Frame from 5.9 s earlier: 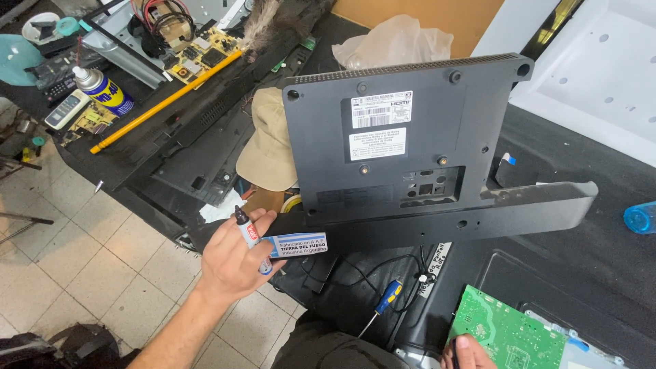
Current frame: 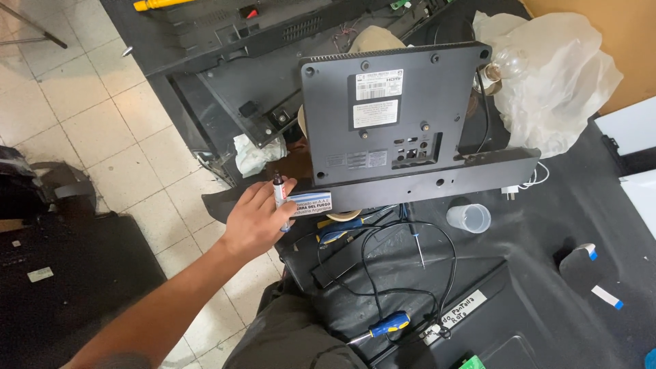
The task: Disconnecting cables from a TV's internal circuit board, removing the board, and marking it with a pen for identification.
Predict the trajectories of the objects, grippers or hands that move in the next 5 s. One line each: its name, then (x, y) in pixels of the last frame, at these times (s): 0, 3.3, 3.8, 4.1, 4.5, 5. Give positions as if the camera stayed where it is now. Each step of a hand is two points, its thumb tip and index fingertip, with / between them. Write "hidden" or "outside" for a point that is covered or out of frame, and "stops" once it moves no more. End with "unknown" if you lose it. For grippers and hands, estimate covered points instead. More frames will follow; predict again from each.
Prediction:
black plastic TV back cover: (390, 135) (386, 131) (384, 122) (375, 112) (361, 115) (376, 129)
white marker with blue end: (281, 202) (279, 196) (281, 187) (282, 173) (303, 200) outside
left hand: (293, 214)/(295, 206) (294, 212)/(294, 202) (295, 207)/(295, 193) (297, 206)/(296, 179) (316, 205)/(314, 176) outside

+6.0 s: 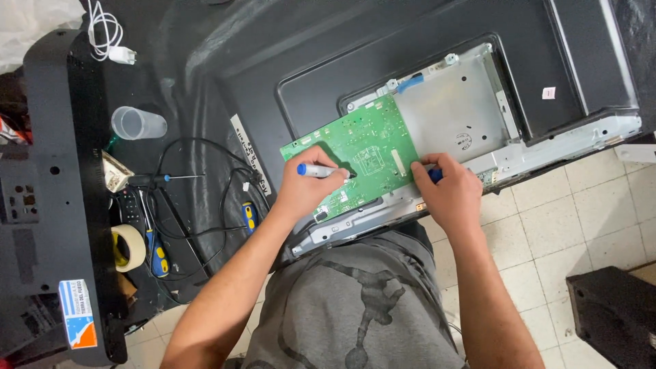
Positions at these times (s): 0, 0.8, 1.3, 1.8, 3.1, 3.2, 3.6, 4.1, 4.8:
white marker with blue end: (322, 172) (325, 179) (322, 177) (327, 176) (337, 172) stops
left hand: (340, 171)/(333, 168) (345, 178)/(333, 173) (342, 173)/(330, 173) (346, 170)/(336, 166) (357, 167)/(345, 165) stops

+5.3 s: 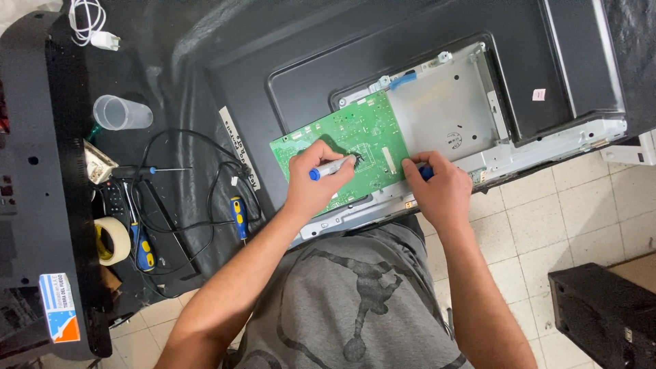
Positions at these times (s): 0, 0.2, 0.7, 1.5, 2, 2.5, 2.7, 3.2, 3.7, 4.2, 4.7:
white marker with blue end: (330, 169) (330, 170) (331, 169) (337, 168) (308, 181) (320, 185) (321, 186) (323, 187) (325, 185) (324, 191) (335, 184)
left hand: (349, 161)/(339, 161) (350, 162)/(340, 161) (352, 161)/(342, 161) (359, 163)/(349, 160) (337, 174)/(330, 168) (342, 179)/(328, 177) (343, 179)/(327, 177) (344, 180)/(329, 178) (348, 179)/(333, 176) (350, 187)/(335, 181) (355, 178)/(340, 175)

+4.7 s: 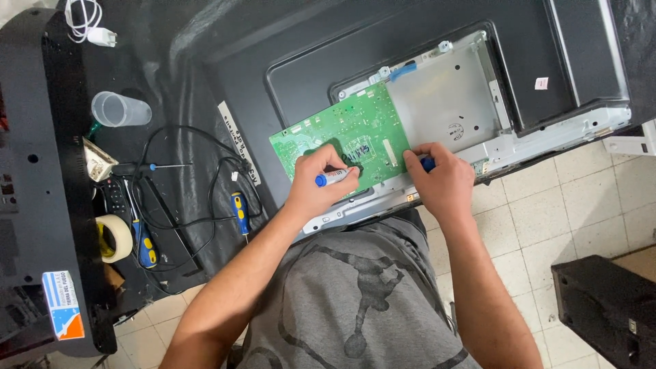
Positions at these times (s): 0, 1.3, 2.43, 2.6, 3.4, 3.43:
white marker with blue end: (335, 177) (334, 173) (339, 168) (343, 171) (310, 162) (303, 161)
left hand: (356, 171)/(341, 168) (357, 167)/(344, 164) (361, 161)/(348, 160) (364, 164)/(351, 163) (334, 148)/(324, 152) (329, 148)/(317, 151)

